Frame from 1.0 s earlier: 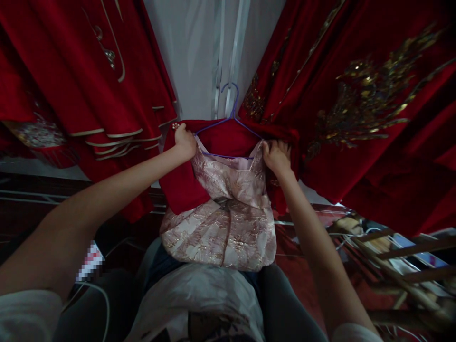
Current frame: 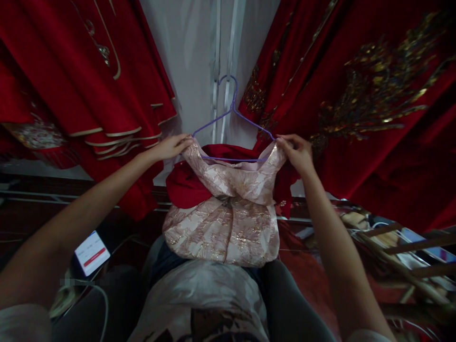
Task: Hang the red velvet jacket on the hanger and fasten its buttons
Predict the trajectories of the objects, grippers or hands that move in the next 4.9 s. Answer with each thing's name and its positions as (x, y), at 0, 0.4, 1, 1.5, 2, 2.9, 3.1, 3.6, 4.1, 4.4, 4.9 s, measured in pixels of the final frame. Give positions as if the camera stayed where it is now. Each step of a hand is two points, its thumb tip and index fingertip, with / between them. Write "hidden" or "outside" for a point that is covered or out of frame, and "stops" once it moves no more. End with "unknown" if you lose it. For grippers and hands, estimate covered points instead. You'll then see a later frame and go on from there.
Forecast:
pink brocade dress: (227, 204) (227, 208) (227, 220) (225, 218) (226, 218) (224, 209) stops
left hand: (191, 141)/(192, 144) (177, 155)/(175, 160) (225, 170)/(223, 174) (220, 171)/(220, 176) (221, 169)/(221, 175) (180, 145)/(182, 151) (171, 150)/(174, 155) (173, 153)/(177, 155) (173, 153)/(176, 158) (176, 142)/(181, 146) (181, 151)/(180, 145)
right hand: (278, 140)/(277, 137) (294, 155)/(292, 155) (276, 171)/(273, 172) (294, 158)/(293, 155) (296, 158)/(294, 157) (266, 128)/(267, 131) (268, 126)/(270, 130) (267, 126)/(270, 129) (267, 126)/(269, 130) (267, 126)/(269, 131) (261, 132)/(261, 139)

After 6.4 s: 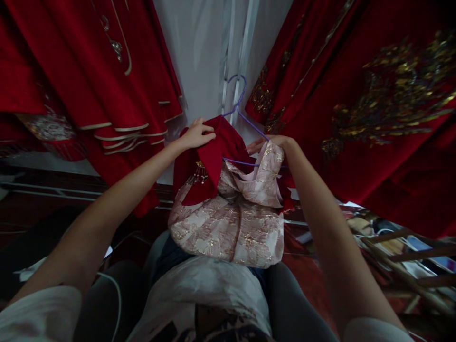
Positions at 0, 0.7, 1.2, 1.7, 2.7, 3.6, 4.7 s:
red velvet jacket: (212, 155) (221, 149) (225, 149) (224, 160) (230, 167) (232, 173) (233, 157)
left hand: (214, 136)/(211, 140) (215, 134)/(213, 135) (216, 139)/(214, 137) (216, 139)/(213, 138) (228, 163)/(230, 161) (232, 164)/(232, 165) (233, 169)/(240, 166)
right hand: (247, 152)/(245, 151) (267, 139)/(269, 129) (305, 153)/(303, 147) (230, 160)/(235, 152) (237, 166)/(240, 157) (238, 159)/(236, 153) (256, 178)/(252, 168)

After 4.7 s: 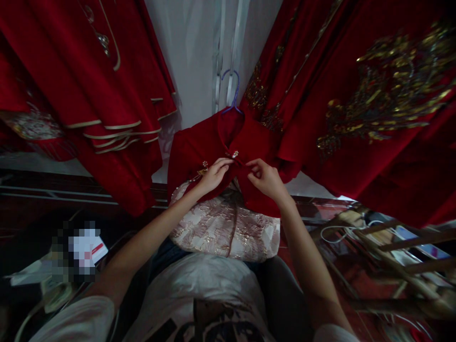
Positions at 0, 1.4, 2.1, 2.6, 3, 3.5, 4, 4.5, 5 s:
red velvet jacket: (228, 154) (223, 156) (222, 160) stops
left hand: (228, 166)/(235, 163) (208, 171)/(207, 166) (210, 179)/(206, 171) (210, 192)/(207, 187) (211, 192)/(210, 189) stops
right hand: (251, 175)/(247, 165) (211, 169)/(211, 164) (221, 177)/(217, 175) (235, 190)/(233, 184) (227, 193)/(227, 191) (214, 191)/(214, 189) (215, 188)/(214, 186) (214, 188)/(214, 187) (218, 192)/(218, 191)

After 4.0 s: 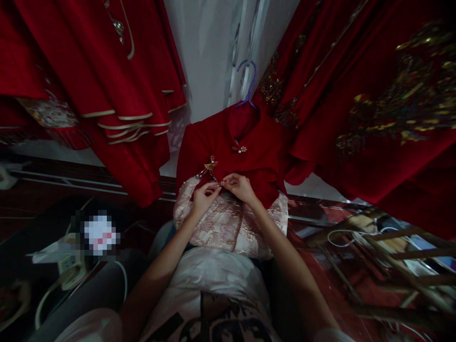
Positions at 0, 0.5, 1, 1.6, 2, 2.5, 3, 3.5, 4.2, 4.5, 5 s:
red velvet jacket: (232, 160) (232, 159) (232, 159) (232, 159) (231, 160) (233, 160) (233, 162) (239, 169) stops
left hand: (220, 189)/(218, 185) (217, 190)/(218, 187) (220, 191)/(220, 188) (220, 190)/(217, 189) (219, 191)/(217, 189) (213, 174)/(214, 170) (215, 165)/(215, 165) (241, 152)/(244, 142) (242, 152)/(242, 151) (243, 154)/(243, 150) (241, 148)/(241, 149)
right hand: (223, 184)/(223, 182) (223, 184)/(222, 183) (226, 188)/(226, 187) (223, 188)/(223, 186) (222, 189)/(223, 187) (230, 196)/(230, 194) (234, 198)/(232, 196) (245, 212)/(242, 206) (253, 196)/(253, 195) (257, 195)/(255, 193) (252, 151)/(254, 145)

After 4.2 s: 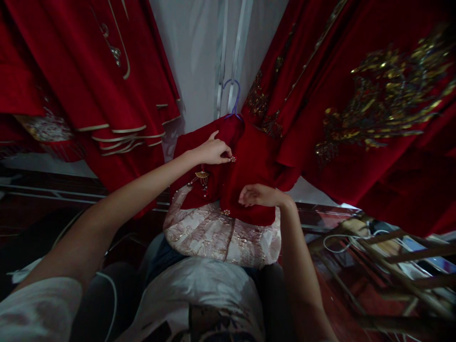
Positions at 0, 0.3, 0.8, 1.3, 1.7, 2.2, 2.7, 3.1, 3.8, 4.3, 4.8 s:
red velvet jacket: (228, 174) (230, 174) (229, 174) (227, 175) (227, 174) (229, 144) (224, 141) (186, 190) stops
pink brocade dress: (221, 236) (221, 236) (221, 236) (221, 236) (221, 236) (221, 236) (221, 236) (225, 204) (226, 209) (228, 215) (230, 215)
right hand: (241, 203)/(242, 201) (244, 201)/(244, 199) (238, 159)/(240, 154) (231, 146)/(231, 139) (227, 132)/(229, 120) (237, 147)/(256, 138) (272, 135)/(278, 142) (277, 136)/(276, 144) (287, 164)/(285, 166) (284, 163)/(278, 165) (305, 160)/(301, 160)

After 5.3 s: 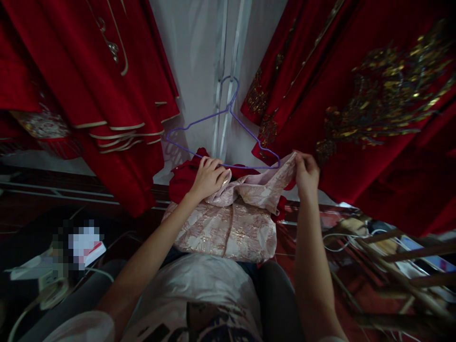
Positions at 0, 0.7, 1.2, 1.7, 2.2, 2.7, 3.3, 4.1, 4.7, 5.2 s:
red velvet jacket: (182, 181) (182, 181) (182, 181) (182, 181) (187, 185) (191, 174) (201, 153) (210, 149) (219, 148) (220, 149)
pink brocade dress: (228, 214) (223, 208) (223, 205) (222, 203) (223, 202) (224, 202) (226, 208) stops
left hand: (228, 173)/(227, 175) (206, 155)/(206, 158) (168, 148)/(171, 151) (189, 130)/(190, 136) (182, 161)/(183, 158) unknown
right hand: (298, 156)/(293, 156) (269, 135)/(267, 140) (271, 132)/(270, 138) (271, 132)/(272, 138) (269, 136)/(267, 141) (269, 135)/(267, 140) (265, 132)/(269, 145) (255, 138)/(258, 132) (303, 136)/(299, 129) (290, 149)/(291, 144)

